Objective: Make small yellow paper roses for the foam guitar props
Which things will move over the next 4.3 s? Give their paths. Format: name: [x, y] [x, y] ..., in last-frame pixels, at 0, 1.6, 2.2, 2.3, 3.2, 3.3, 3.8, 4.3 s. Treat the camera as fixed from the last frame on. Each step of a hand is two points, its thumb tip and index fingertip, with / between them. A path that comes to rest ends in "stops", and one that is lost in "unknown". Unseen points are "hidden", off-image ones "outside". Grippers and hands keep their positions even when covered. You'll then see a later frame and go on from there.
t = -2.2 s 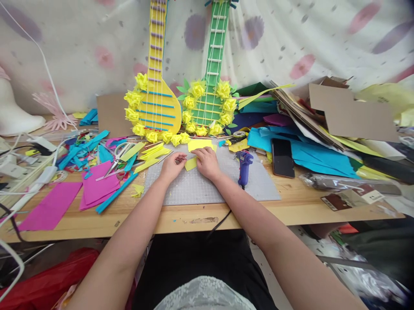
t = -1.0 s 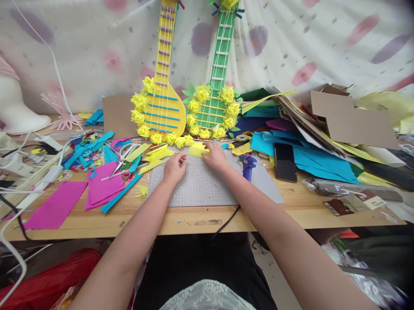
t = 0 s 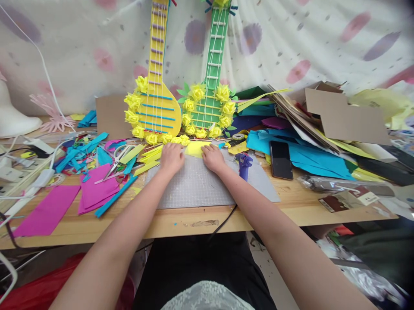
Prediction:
folded yellow paper strip: hidden [173, 149] [193, 157] [195, 158] [198, 159] [198, 159] [190, 165] [186, 165]
folded yellow paper strip: hidden hidden [161, 152] [162, 152] [180, 161] [180, 161] [184, 161] [185, 159]
left hand: [182, 153]/[183, 149] [172, 155]/[177, 144] [162, 156]/[160, 151] [161, 156]/[159, 154] [176, 148]/[186, 149] [177, 148]/[186, 148] [180, 150]/[188, 151] [185, 150]/[191, 150]
right hand: [203, 153]/[201, 148] [170, 141]/[172, 142] [193, 147]/[189, 150] [193, 146]/[192, 151] [198, 151]/[197, 154] [197, 152]/[196, 153] [190, 157]/[191, 155] [186, 159]/[188, 157]

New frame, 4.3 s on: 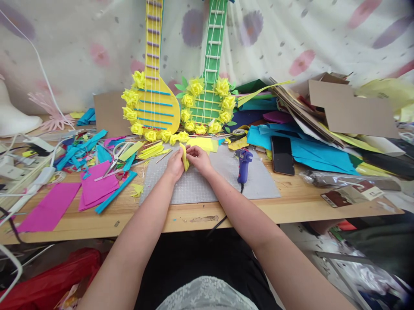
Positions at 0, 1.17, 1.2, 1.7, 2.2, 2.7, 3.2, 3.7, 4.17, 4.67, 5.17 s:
folded yellow paper strip: [184, 156] [180, 158] [179, 158] [185, 157] [191, 153] [190, 156] [191, 151] [190, 149] [191, 152] [190, 155] [193, 155]
left hand: [184, 147]/[190, 146] [180, 147]/[185, 143] [181, 147]/[185, 143] [193, 154]/[192, 151] [195, 155]/[198, 160] [191, 152]/[197, 157] [193, 153]/[196, 156] [193, 153]/[196, 155] [195, 154]/[195, 158] [196, 156]/[196, 162] [196, 157]/[197, 162]
right hand: [186, 155]/[187, 153] [200, 150]/[197, 144] [201, 149]/[197, 144] [189, 147]/[189, 154] [193, 146]/[197, 153] [192, 146]/[199, 153] [194, 147]/[194, 143] [195, 147]/[192, 139] [194, 147]/[198, 153] [190, 152]/[194, 157] [191, 149]/[195, 153]

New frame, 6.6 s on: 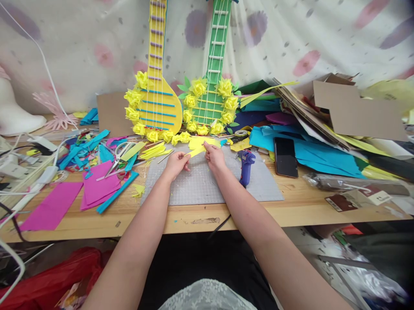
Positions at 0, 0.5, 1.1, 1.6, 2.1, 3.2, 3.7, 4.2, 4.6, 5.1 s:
folded yellow paper strip: [196, 152] [190, 148] [184, 149] [184, 149] hidden hidden hidden hidden hidden hidden
bunch of yellow paper strips: [153, 152] [153, 152] [153, 152] [156, 150] [188, 154] [189, 160] [189, 159] stops
left hand: [193, 154]/[189, 158] [184, 152]/[182, 153] [172, 148]/[170, 146] [155, 151]/[153, 149] [191, 149]/[186, 149] [189, 154]/[186, 154] [185, 155]/[185, 152] [188, 152]/[187, 152] [189, 151]/[188, 152] [191, 156]/[184, 148]
right hand: [203, 140]/[205, 147] [204, 142]/[205, 142] [204, 144]/[206, 145] [203, 145]/[204, 146] [195, 145]/[196, 149] [194, 154]/[196, 150] [194, 154]/[196, 149] [194, 152]/[198, 147] [195, 151]/[200, 146] [194, 148]/[200, 144]

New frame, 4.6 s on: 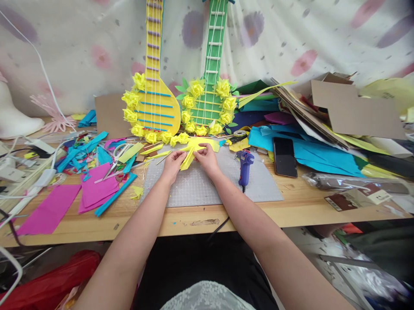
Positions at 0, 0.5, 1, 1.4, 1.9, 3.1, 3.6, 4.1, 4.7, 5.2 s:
bunch of yellow paper strips: [188, 158] [188, 159] [190, 153] [189, 152] [190, 152] [186, 146] stops
bunch of yellow paper strips: [152, 150] [152, 150] [152, 150] [152, 150] [152, 150] [152, 150] [152, 150] [152, 150] [156, 146] [161, 147]
left hand: [187, 152]/[186, 153] [190, 157]/[182, 150] [194, 155]/[193, 159] [194, 156]/[194, 160] [195, 155]/[195, 159] [177, 147]/[176, 149] [179, 148]/[177, 148] [177, 145]/[173, 145] [154, 149]/[152, 149] [164, 152]/[159, 147]
right hand: [193, 152]/[198, 146] [193, 149]/[198, 145] [194, 149]/[197, 145] [193, 150]/[195, 153] [193, 149]/[197, 153] [200, 143]/[201, 143] [200, 146]/[201, 145] stops

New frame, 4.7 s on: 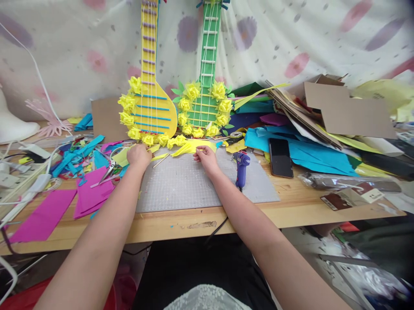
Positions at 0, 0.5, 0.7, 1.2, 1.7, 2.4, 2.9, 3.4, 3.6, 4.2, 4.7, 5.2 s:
bunch of yellow paper strips: [153, 149] [158, 150] [160, 153] [179, 150] [176, 153] [172, 153] [175, 159] [180, 159] [180, 159] [184, 154] stops
left hand: [151, 152]/[149, 152] [161, 155]/[157, 150] [156, 158]/[155, 155] [183, 151]/[180, 152] [185, 153]/[182, 154] [182, 155]/[178, 154] [172, 152]/[175, 152] [179, 153]/[182, 154] [179, 153]/[182, 154] [186, 156]/[187, 157] [191, 159]/[191, 164] [190, 158]/[190, 165]
right hand: [197, 150]/[197, 149] [197, 149]/[197, 149] [197, 150]/[197, 149] [187, 152]/[189, 150] [187, 158]/[190, 149] [183, 165]/[182, 161] [191, 154]/[191, 156] [184, 160]/[184, 161] [184, 161]/[184, 163] [185, 154]/[186, 155] [190, 150]/[191, 154] [190, 151]/[192, 155]

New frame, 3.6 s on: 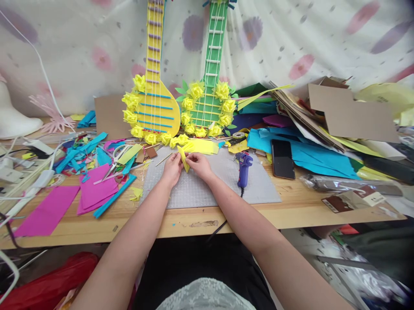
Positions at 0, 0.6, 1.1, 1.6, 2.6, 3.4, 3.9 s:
bunch of yellow paper strips: [183, 158] [187, 153] [190, 154] [190, 153] [190, 153] stops
left hand: [182, 152]/[184, 153] [189, 155]/[190, 156] [194, 159]/[193, 163] [192, 157]/[192, 164] [193, 159]/[193, 164] [185, 151]/[182, 151] [184, 151]/[182, 151]
right hand: [186, 160]/[186, 162] [187, 153]/[188, 154] [193, 149]/[194, 153] [193, 150]/[194, 154] [193, 150]/[193, 148] [199, 147]/[203, 152] [200, 148]/[202, 152]

